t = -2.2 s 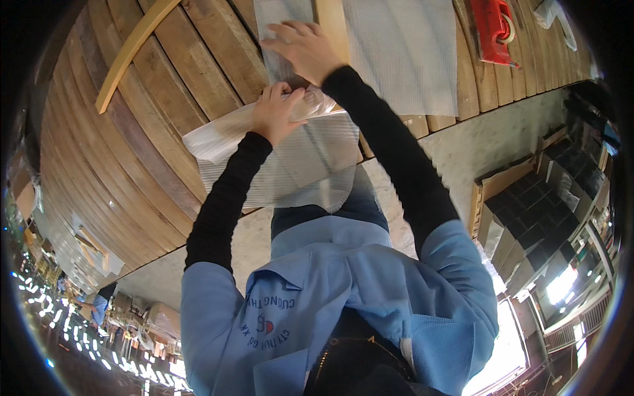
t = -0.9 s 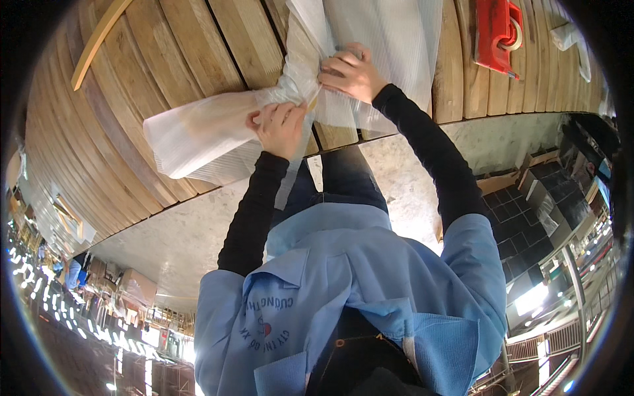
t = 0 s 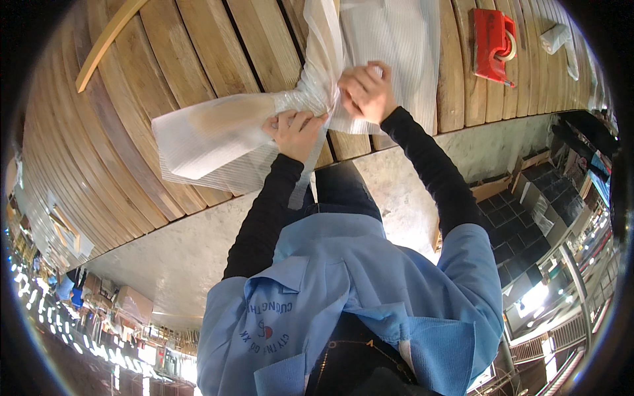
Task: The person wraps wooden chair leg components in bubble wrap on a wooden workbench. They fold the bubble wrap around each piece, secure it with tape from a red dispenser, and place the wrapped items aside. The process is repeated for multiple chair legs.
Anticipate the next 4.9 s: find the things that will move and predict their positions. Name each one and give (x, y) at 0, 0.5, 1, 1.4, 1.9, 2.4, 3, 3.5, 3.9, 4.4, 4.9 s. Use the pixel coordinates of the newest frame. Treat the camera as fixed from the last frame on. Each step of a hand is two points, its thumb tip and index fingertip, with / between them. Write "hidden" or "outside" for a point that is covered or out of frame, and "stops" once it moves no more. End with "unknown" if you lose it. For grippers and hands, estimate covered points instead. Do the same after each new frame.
L-shaped wooden chair leg: (107, 38) (107, 38) (107, 38) (107, 38) (98, 36) (268, 88) (310, 104) (300, 98) (294, 101) (307, 93) (320, 79)
white wrapping sheet: (226, 139) (228, 141) (228, 137) (237, 139) (237, 139) (237, 139) (237, 139) (240, 135) (234, 137) (255, 143) (252, 117)
left hand: (322, 120)/(319, 124) (321, 138)/(329, 116) (324, 141)/(330, 116) (335, 148)/(335, 118) (342, 156)/(345, 131) (334, 150)/(336, 122) (310, 183)/(319, 164) (247, 193)/(252, 181) (256, 190)/(257, 187) (298, 119)/(299, 78) (223, 112)/(229, 101)
right hand: (338, 92)/(341, 81) outside (351, 119)/(332, 99) (256, 26)/(239, 13) (140, 6)/outside outside (331, 42)/(364, 52) (314, 49)/(349, 41) (290, 181)/(291, 163) (311, 182)/(302, 165) (323, 105)/(319, 93)

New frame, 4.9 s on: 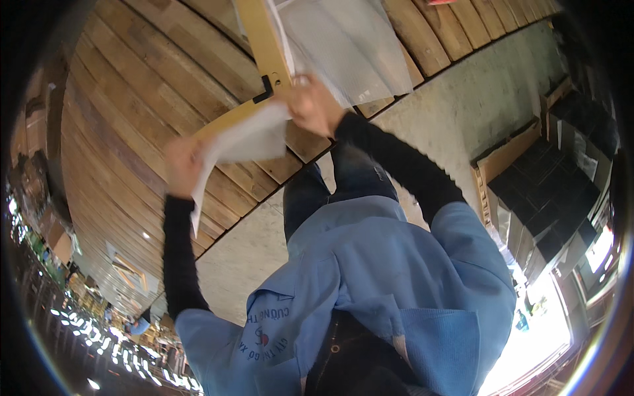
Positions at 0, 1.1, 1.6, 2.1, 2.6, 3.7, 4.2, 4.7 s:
L-shaped wooden chair leg: hidden (253, 68) (264, 48) (261, 64) (261, 82) (260, 89) (231, 74) (255, 60)
L-shaped wooden chair leg: (269, 89) (269, 46) (282, 8) (282, 44) (280, 58) (250, 54) (229, 37) (275, 40)
white wrapping sheet: (243, 139) (197, 139) (313, 164) (266, 177) (279, 190) (411, 37) (375, 0) (185, 92)
white wrapping sheet: (342, 48) (342, 48) (342, 48) (337, 30) (335, 39) outside outside (362, 25)
left hand: (209, 144)/(211, 135) (230, 111)/(219, 112) (255, 106)/(231, 110) (301, 122)/(275, 126) (261, 49)/(232, 47) (309, 79)/(267, 102) (266, 79)/(225, 93) (188, 86)/(188, 88)
right hand: (284, 108)/(275, 100) (264, 119)/(240, 91) (301, 98)/(250, 107) outside outside (271, 110)/(261, 57) outside (388, 49)/(393, 53)

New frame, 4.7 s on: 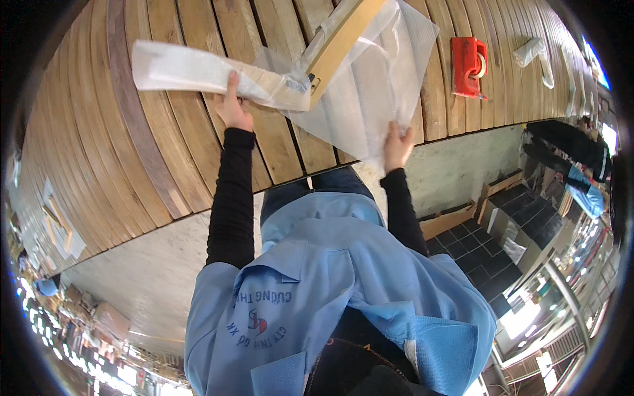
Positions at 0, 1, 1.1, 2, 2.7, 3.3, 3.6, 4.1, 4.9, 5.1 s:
L-shaped wooden chair leg: (292, 84) (317, 102) (307, 102) (307, 43) (307, 29) (345, 52) (353, 10) (339, 86) outside (316, 4)
L-shaped wooden chair leg: (319, 79) (317, 102) (307, 102) (307, 43) (309, 25) (347, 47) (353, 10) (339, 86) outside (316, 4)
white wrapping sheet: (213, 74) (213, 110) (202, 120) hidden (333, 106) (319, 112) (344, 122) hidden hidden hidden
white wrapping sheet: (371, 89) (318, 47) (306, 44) (315, 11) (251, 1) (279, 7) outside (240, 67) outside outside
left hand: (234, 76)/(225, 75) (352, 60)/(325, 48) (339, 50)/(318, 51) (256, 28)/(305, 32) (308, 58)/(306, 18) (385, 137)/(377, 94) (380, 72)/(370, 49) (377, 122)/(365, 82) (370, 4)/outside (353, 9)/(320, 1)
right hand: (389, 122)/(390, 125) (243, 113)/(258, 85) (264, 150)/(265, 134) (392, 49)/(373, 22) (366, 89)/(356, 60) (405, 16)/(364, 18) (431, 69)/(437, 29) (419, 87)/(411, 54) (356, 53)/(370, 25) (410, 61)/(419, 54)

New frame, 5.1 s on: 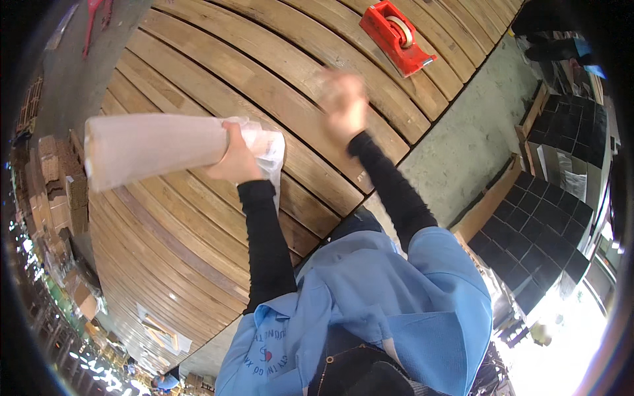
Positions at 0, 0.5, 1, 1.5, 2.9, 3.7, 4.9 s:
red tape dispenser: (396, 38) (387, 48) (327, 128) stops
L-shaped wooden chair leg: (203, 144) (202, 212) (203, 205) (197, 209) (240, 298) (231, 253) (239, 253)
L-shaped wooden chair leg: (203, 144) (202, 212) (203, 205) (197, 209) (240, 298) (231, 253) (239, 253)
white wrapping sheet: hidden (240, 264) (232, 282) (234, 287) (264, 231) (263, 221) (262, 229)
white wrapping sheet: (163, 146) (173, 226) (172, 210) (163, 213) (200, 300) (211, 256) (201, 264)
left hand: (227, 121)/(206, 133) (223, 190)/(199, 196) (230, 195)/(201, 198) (226, 195)/(199, 198) (158, 287)/(150, 278) (181, 255)/(181, 234) (235, 278)/(227, 262)
right hand: (326, 97)/(325, 85) (375, 82)/(402, 74) (343, 138)/(342, 138) (282, 177)/(275, 182) (273, 305)/(228, 287) (236, 270)/(229, 263) (364, 131)/(377, 118)

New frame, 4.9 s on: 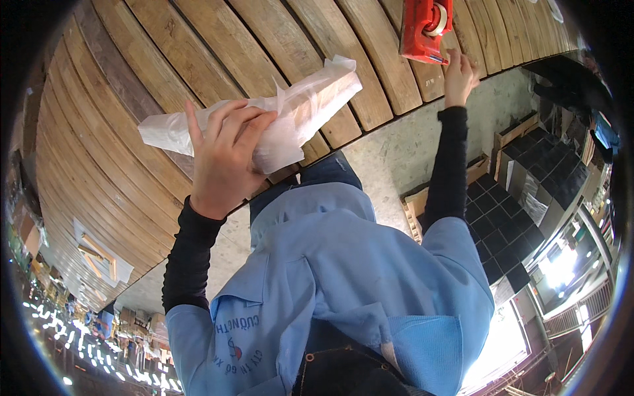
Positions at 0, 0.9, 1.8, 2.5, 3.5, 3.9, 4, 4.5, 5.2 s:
red tape dispenser: (426, 28) (426, 28) (448, 18) (301, 130) (114, 236) (118, 253) (124, 259) stops
L-shaped wooden chair leg: (269, 124) (264, 133) outside outside stops
L-shaped wooden chair leg: (269, 124) (264, 133) outside outside stops
white wrapping sheet: (322, 94) (323, 119) (348, 44) (320, 25) hidden hidden hidden hidden hidden
white wrapping sheet: (208, 127) (215, 133) (249, 12) (184, 34) stops
left hand: (260, 157)/(273, 117) (264, 160)/(289, 125) (281, 8)/outside (227, 236)/(215, 242) unknown
right hand: (444, 50)/(452, 48) (294, 85)/(299, 92) (424, 33)/(466, 53) (334, 147)/(383, 117) (126, 235)/(134, 225) (128, 247)/(139, 247) (131, 252)/(145, 254) (124, 242)/(131, 242) (82, 250)/(78, 242)

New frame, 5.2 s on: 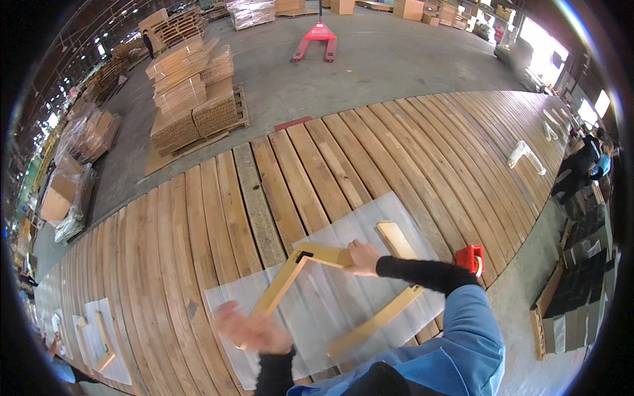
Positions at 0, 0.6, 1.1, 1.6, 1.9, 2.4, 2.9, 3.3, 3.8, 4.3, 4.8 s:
L-shaped wooden chair leg: (297, 259) (264, 251) (260, 244) (249, 274) stops
L-shaped wooden chair leg: (396, 307) (396, 307) (396, 307) (414, 289) (431, 260) (331, 339) (371, 374) (411, 344) (432, 331) (429, 339) (372, 295)
white wrapping sheet: (256, 322) (256, 322) (256, 322) (256, 322) (256, 322) (256, 322) (264, 340) (261, 329) (271, 350) (327, 322) (332, 330)
left hand: (260, 315)/(241, 309) (239, 260)/(244, 245) (241, 262)/(244, 239) (309, 338)/(310, 328) (321, 331)/(318, 320) (263, 318)/(254, 299) (331, 361)/(308, 339) (317, 346)/(289, 333) (301, 328)/(288, 322) (360, 325)/(337, 314) (370, 343)/(341, 333)
right hand: (342, 270)/(348, 251) (326, 179)/(323, 181) (418, 286)/(442, 287) (403, 288)/(427, 285) (417, 275)/(451, 249) (364, 343)/(353, 303) (413, 330)/(414, 319) (439, 288)/(434, 290) (452, 275)/(446, 281) (451, 271)/(442, 278) (360, 246)/(374, 247)

